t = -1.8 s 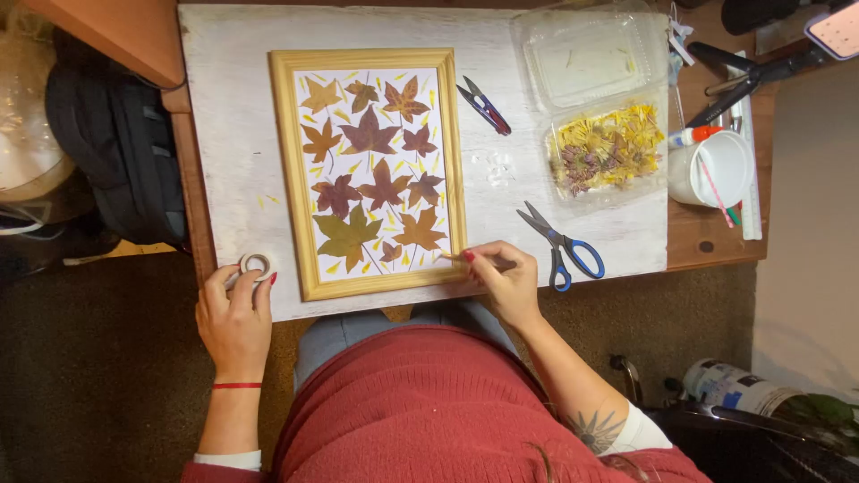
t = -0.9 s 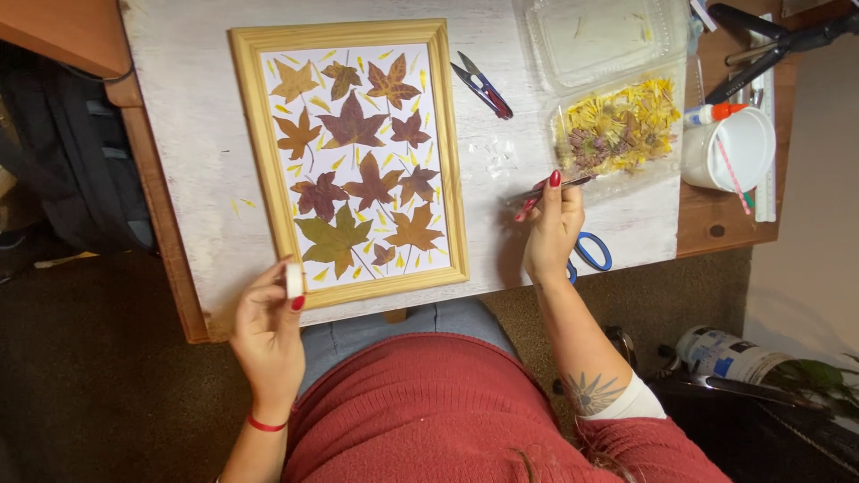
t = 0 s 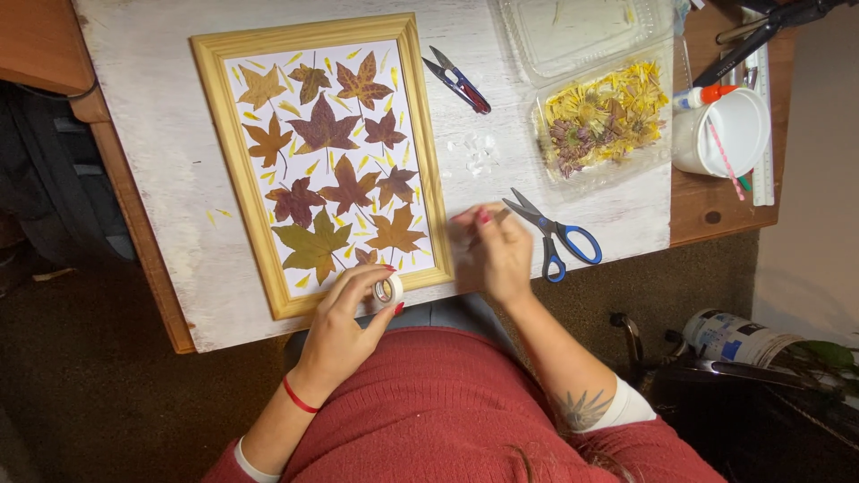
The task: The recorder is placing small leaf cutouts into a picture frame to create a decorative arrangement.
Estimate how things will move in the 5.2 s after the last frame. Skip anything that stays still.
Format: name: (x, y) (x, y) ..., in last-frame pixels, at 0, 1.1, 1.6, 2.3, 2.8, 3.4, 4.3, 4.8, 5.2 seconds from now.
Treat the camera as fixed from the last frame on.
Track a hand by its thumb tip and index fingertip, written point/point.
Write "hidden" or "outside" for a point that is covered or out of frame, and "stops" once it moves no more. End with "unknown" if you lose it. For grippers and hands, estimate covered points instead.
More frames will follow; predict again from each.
small white tape roll: (388, 288) hidden hidden (301, 266) (238, 294) (228, 293) stops
curved metal tweezers: (476, 216) (452, 192) (451, 193) (505, 205) (475, 211) (464, 215) (465, 210) (461, 215) (457, 209)
left hand: (393, 305)/(386, 270) (381, 277)/(412, 240) (383, 293)/(400, 250) (312, 284)/(304, 250) (256, 296)/(238, 268) (404, 247)/(409, 224) (407, 249)/(407, 223) (412, 248)/(411, 218) (412, 249)/(410, 216)
right hand: (473, 219)/(458, 227) (453, 182)/(452, 174) (454, 179)/(452, 172) (531, 187)/(515, 186) (469, 214)/(475, 202) (452, 214)/(462, 203) (458, 209)/(469, 203) (453, 211)/(463, 207) (449, 205)/(459, 201)

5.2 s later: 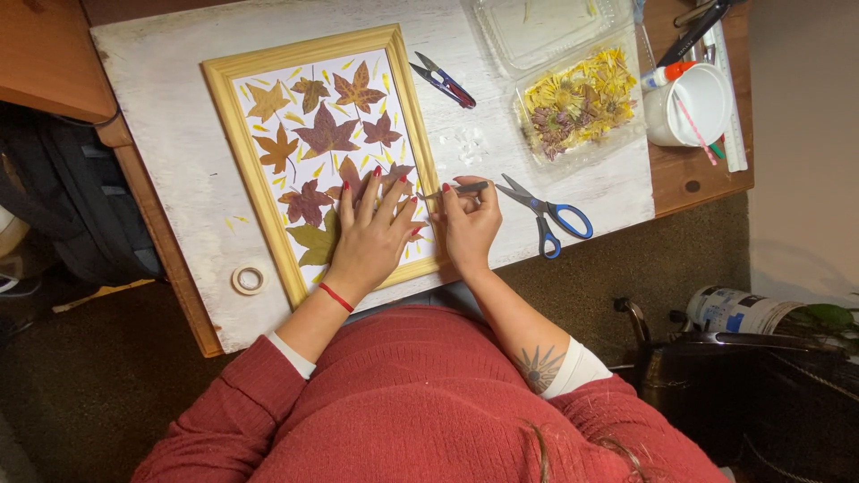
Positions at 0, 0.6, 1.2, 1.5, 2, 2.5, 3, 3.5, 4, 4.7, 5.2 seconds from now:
small white tape roll: (248, 279) (248, 279) (248, 279) (248, 279) (248, 279) (253, 279) (248, 276) (245, 280) (251, 278) (392, 327) (410, 333)
curved metal tweezers: (455, 190) (452, 188) (450, 185) (466, 195) (502, 215) (494, 194) (496, 195) (497, 196) (510, 185) (493, 210) (485, 218)
small yellow petal: hidden hidden hidden (419, 201) (462, 212) (456, 190) (461, 192) (464, 191) (458, 183) stops
left hand: (415, 232)/(411, 200) (414, 233)/(410, 202) (412, 234)/(410, 204) (401, 240)/(398, 214) (259, 281)/(243, 256) (270, 281)/(260, 258) (263, 279)/(251, 259) (259, 280)/(246, 259) (263, 281)/(251, 261) (398, 353)/(375, 296) (413, 352)/(398, 312)
right hand: (447, 188)/(456, 184) (443, 187)/(454, 181) (444, 185)/(453, 179) (457, 195)/(468, 183) (494, 212)/(505, 205) (484, 191)/(494, 185) (489, 194)/(499, 186) (489, 193)/(494, 186) (507, 183)/(510, 179) (492, 222)/(501, 206) (431, 336)/(431, 314)

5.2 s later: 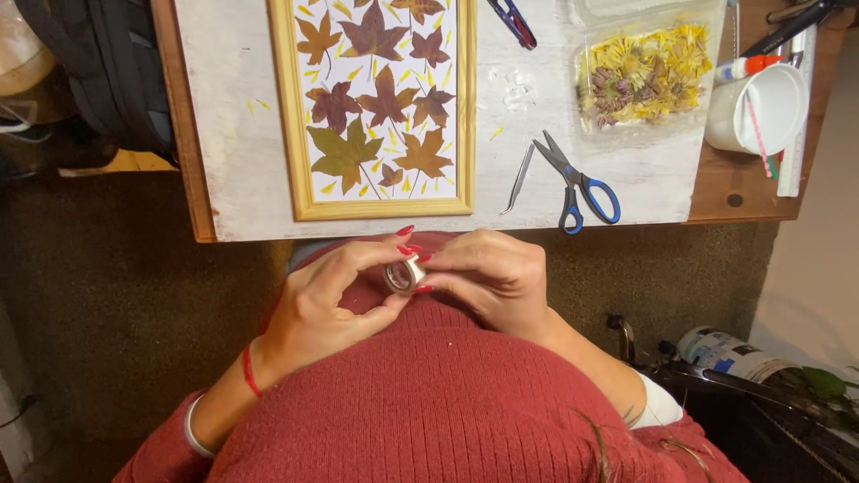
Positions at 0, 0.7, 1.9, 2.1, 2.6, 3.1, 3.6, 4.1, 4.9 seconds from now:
small white tape roll: (404, 272) (405, 279) (405, 280) (405, 278) (407, 280) (406, 273) (406, 272) (404, 268) (408, 256)
left hand: (402, 294)/(397, 246) (406, 301)/(393, 268) (404, 303)/(384, 278) (406, 303)/(386, 275) (410, 298)/(387, 280) (404, 293)/(385, 277) (409, 291)/(382, 280) (408, 288)/(390, 263) (413, 277)/(377, 266)
right hand: (425, 283)/(432, 259) (422, 286)/(432, 272) (420, 289)/(435, 276) (421, 289)/(439, 276) (426, 275)/(433, 267) (435, 279)/(438, 262) (426, 268)/(434, 255) (427, 268)/(433, 255) (424, 252)/(441, 246)

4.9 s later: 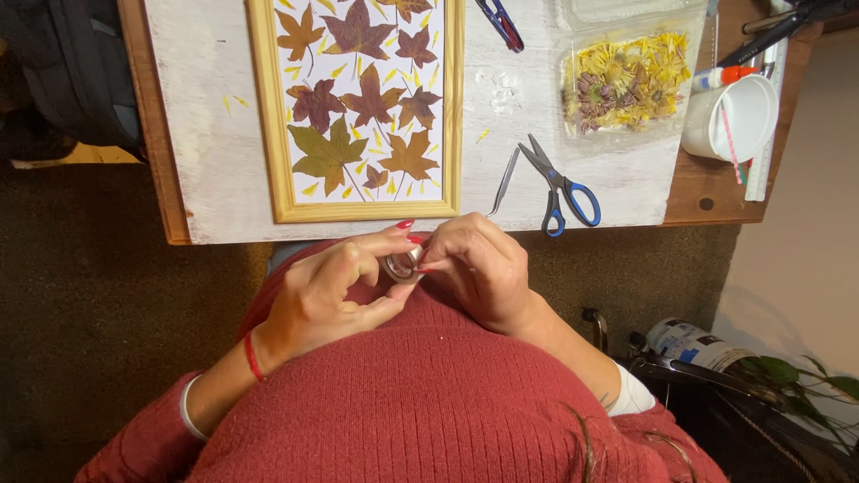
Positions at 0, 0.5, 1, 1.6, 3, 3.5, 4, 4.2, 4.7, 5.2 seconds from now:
small white tape roll: (403, 262) (401, 260) (400, 255) (398, 258) (412, 258) (411, 265) (402, 284) stops
blue-handled scissors: (557, 181) (557, 181) (557, 181) (557, 181) (559, 177) (557, 181) (565, 201) (539, 231) (500, 270) (502, 265)
left hand: (408, 283)/(372, 272) (405, 280)/(369, 274) (404, 277)/(367, 271) (406, 277)/(367, 267) (407, 285)/(415, 236) (406, 291)/(419, 243) (401, 306)/(408, 265) (397, 308)/(404, 267) (398, 306)/(406, 261) (398, 307)/(407, 259)
right hand: (418, 258)/(436, 252) (426, 255)/(436, 243) (419, 254)/(436, 244) (419, 252)/(431, 240) (567, 217)/(587, 191) (559, 217)/(582, 177) (550, 243)/(580, 193) (528, 277)/(542, 211) (535, 301)/(506, 247) (540, 294)/(509, 243)

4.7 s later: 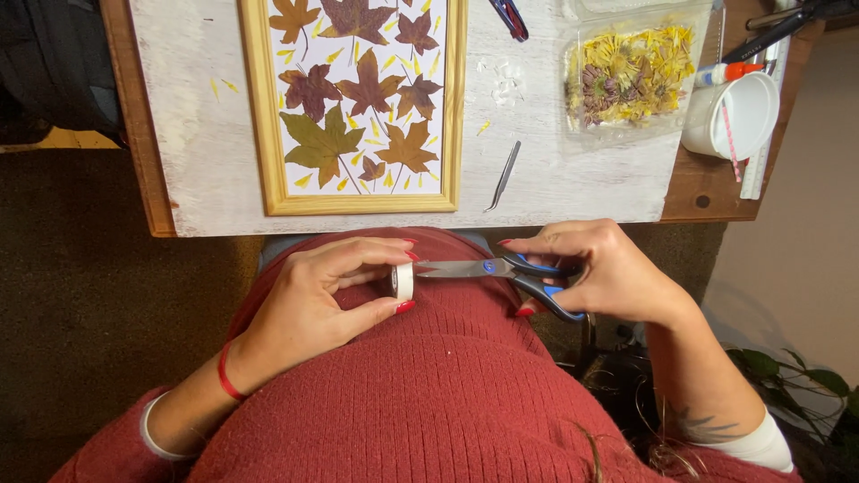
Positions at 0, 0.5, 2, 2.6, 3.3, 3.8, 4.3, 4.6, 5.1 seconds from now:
small white tape roll: (403, 280) (403, 280) (408, 286) (409, 293) (409, 288) (395, 271) (205, 186) (215, 172) (207, 178)
blue-handled scissors: (502, 268) (504, 264) (502, 269) (491, 272) (488, 269) (481, 265) (555, 204) (559, 187) (561, 176)
small snippet of tape: hidden hidden hidden hidden hidden (392, 210) (196, 143) (210, 138) (217, 128)
left hand: (399, 306)/(408, 259) (399, 307)/(409, 258) (398, 305)/(414, 262) (399, 308)/(417, 267) (400, 307)/(417, 265) (385, 300)/(393, 220) (226, 197)/(191, 140) (227, 184)/(208, 142) (210, 152)/(216, 134)
right hand: (538, 300)/(509, 245) (544, 294)/(513, 241) (544, 297)/(514, 246) (538, 294)/(504, 245) (543, 295)/(502, 242) (509, 323)/(482, 246) (547, 248)/(569, 206) (544, 224)/(583, 184) (561, 216)/(589, 172)

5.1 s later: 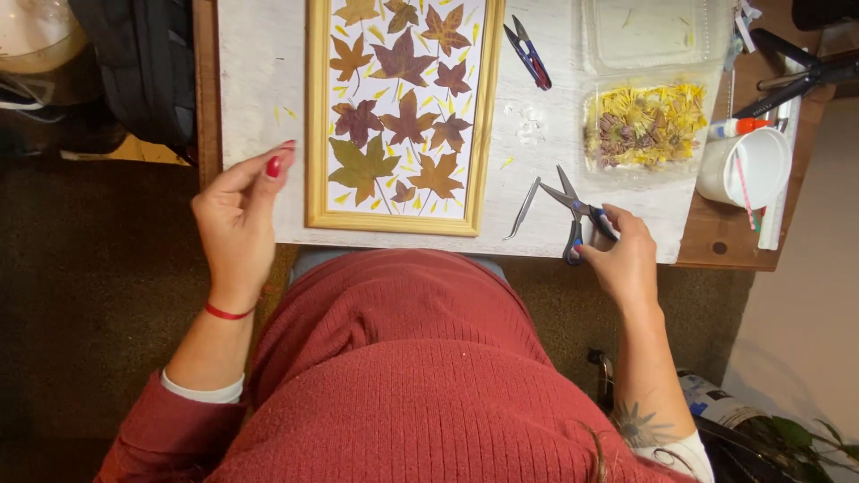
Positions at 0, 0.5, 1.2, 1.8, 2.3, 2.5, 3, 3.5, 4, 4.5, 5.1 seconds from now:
small snippet of tape: (289, 146) (424, 172) (418, 193) (424, 191) (420, 191) (422, 190) (427, 187) (424, 187) (432, 188) (425, 171) (431, 170)
left hand: (281, 165)/(286, 151) (393, 201)/(407, 181) (405, 204)/(420, 188) (408, 206)/(422, 182) (404, 204)/(421, 184) (408, 202)/(421, 179) (410, 203)/(426, 180) (410, 199)/(427, 175) (413, 202)/(429, 183) (392, 191)/(412, 174) (389, 187)/(419, 169)
right hand: (580, 247)/(608, 207) (457, 221)/(445, 217) (431, 210)/(418, 209) (433, 204)/(423, 205) (433, 207)/(419, 202) (433, 209)/(421, 208) (435, 203)/(426, 204) (436, 203)/(422, 198) (442, 207)/(430, 204) (534, 143)/(528, 141) (534, 190)/(553, 196)

